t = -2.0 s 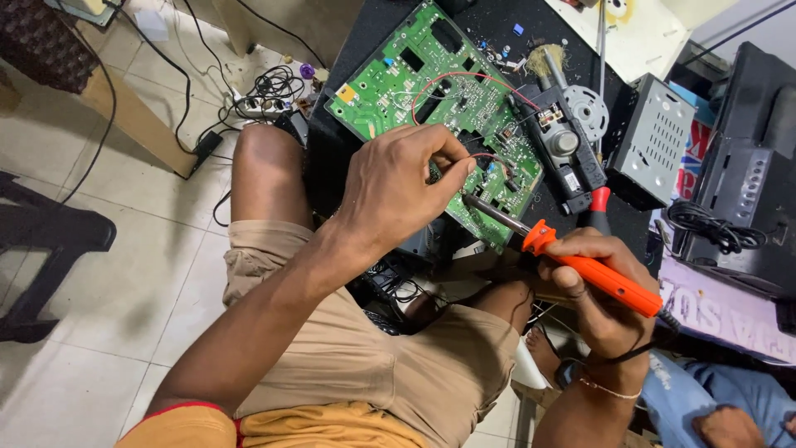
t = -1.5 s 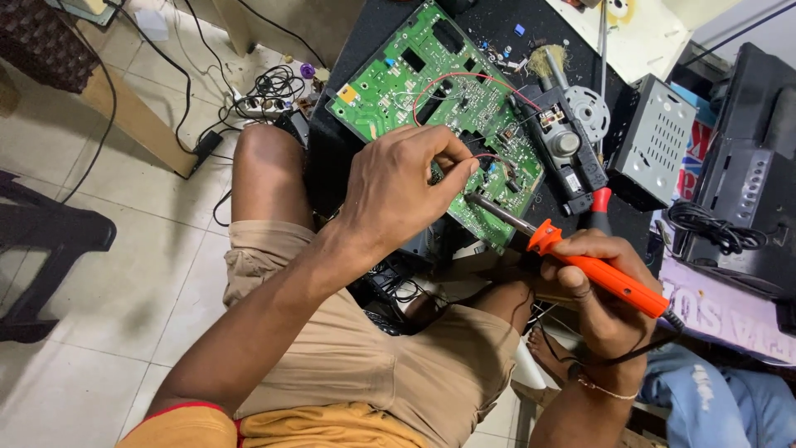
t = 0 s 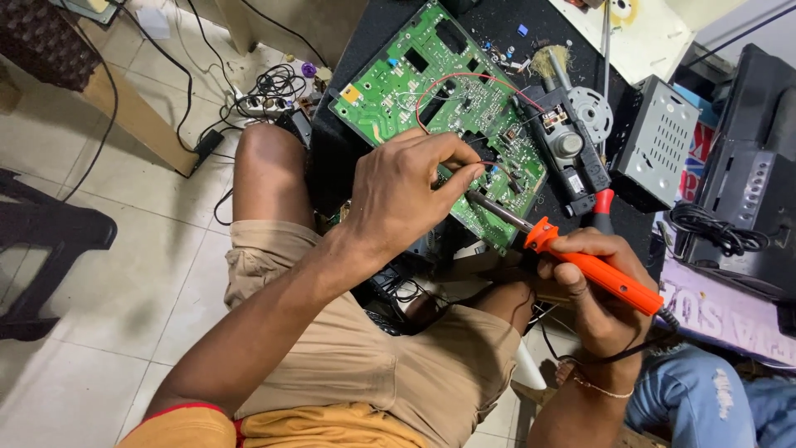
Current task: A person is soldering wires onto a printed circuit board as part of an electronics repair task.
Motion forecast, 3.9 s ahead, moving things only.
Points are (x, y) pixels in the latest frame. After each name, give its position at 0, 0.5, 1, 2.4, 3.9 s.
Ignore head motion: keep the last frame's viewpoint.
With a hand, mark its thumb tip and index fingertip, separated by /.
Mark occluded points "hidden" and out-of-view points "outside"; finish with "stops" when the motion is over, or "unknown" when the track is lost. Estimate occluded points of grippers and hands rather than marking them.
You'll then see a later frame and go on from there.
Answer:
thin black wire: (502, 172) (500, 184) (482, 191) (474, 187) (482, 186)

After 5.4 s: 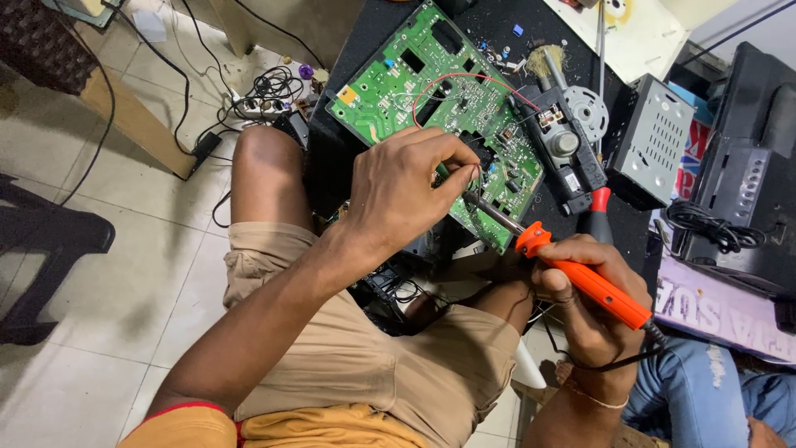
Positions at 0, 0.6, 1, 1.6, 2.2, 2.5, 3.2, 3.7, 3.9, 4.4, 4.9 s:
right hand: (554, 274)/(547, 251) (554, 284)/(552, 263) (555, 282)/(551, 261) (552, 282)/(547, 260) (554, 279)/(549, 257) (554, 280)/(547, 257) (555, 280)/(549, 259) (562, 281)/(561, 258) (554, 275)/(549, 253) (557, 268)/(555, 248) (565, 265)/(563, 243)

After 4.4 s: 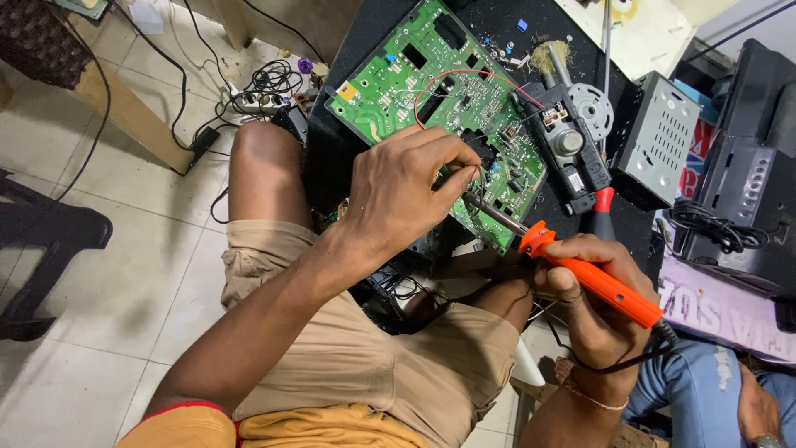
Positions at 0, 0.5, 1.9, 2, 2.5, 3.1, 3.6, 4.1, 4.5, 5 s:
orange soldering iron: (563, 260) (569, 257) (588, 281) (590, 288) (576, 276) (567, 261) (565, 260) (566, 261) (568, 258) (583, 275)
thin red wire: (435, 78) (435, 77) (443, 72) (444, 73) stops
right hand: (561, 271)/(558, 250) (568, 268)/(566, 245) (584, 297)/(585, 276) (583, 301)/(587, 283) (572, 287)/(567, 267) (561, 274)/(553, 252) (555, 273)/(550, 251) (554, 273)/(550, 251) (560, 268)/(552, 248) (583, 288)/(582, 266)

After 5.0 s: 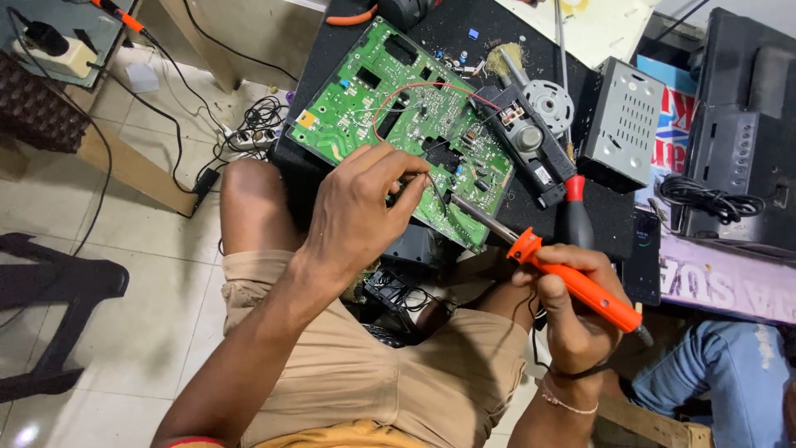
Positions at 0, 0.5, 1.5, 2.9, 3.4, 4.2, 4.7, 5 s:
orange soldering iron: (550, 266) (566, 298) (558, 297) (544, 294) (538, 279) (521, 257) stops
thin black wire: (437, 193) (432, 181) (440, 167) (439, 164) (437, 164) (431, 164) stops
left hand: (423, 178)/(423, 174) (413, 177)/(425, 153) (417, 185)/(432, 166) (417, 189)/(431, 172) (414, 189)/(430, 172) (408, 189)/(423, 174) stops
right hand: (549, 279)/(549, 257) (568, 315)/(564, 290) (559, 315)/(555, 294) (542, 312)/(540, 289) (535, 294)/(536, 272) (516, 267)/(514, 250) stops

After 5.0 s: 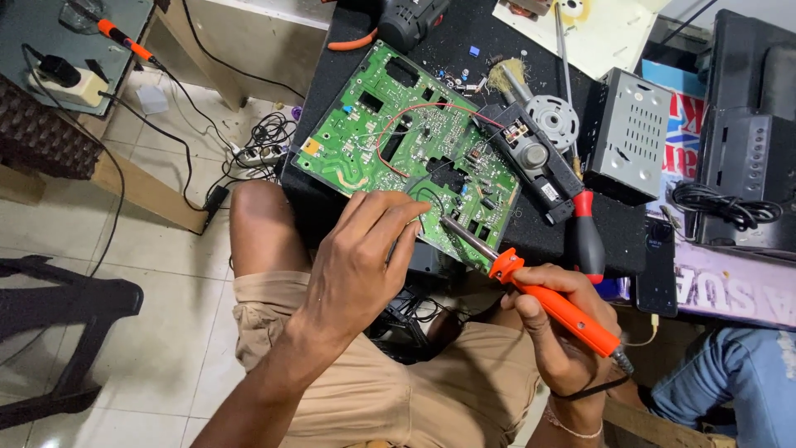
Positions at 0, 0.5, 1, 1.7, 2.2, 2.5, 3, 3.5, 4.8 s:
orange soldering iron: (531, 286) (550, 293) (561, 317) (568, 332) (573, 340) (571, 342) (569, 350) (563, 350) (542, 345)
left hand: (414, 222)/(427, 205) (414, 220)/(426, 204) (415, 220)/(430, 205) (414, 221)/(432, 203) (418, 221)/(431, 203) (418, 220)/(431, 203) (416, 220)/(433, 202) (408, 220)/(428, 205) (430, 307)/(426, 311)
right hand: (525, 299)/(523, 276) (547, 308)/(550, 284) (560, 339)/(560, 310) (568, 357)/(569, 327) (576, 365)/(573, 338) (573, 366)/(573, 341) (571, 379)/(571, 352) (564, 377)/(566, 349) (536, 366)/(510, 345)

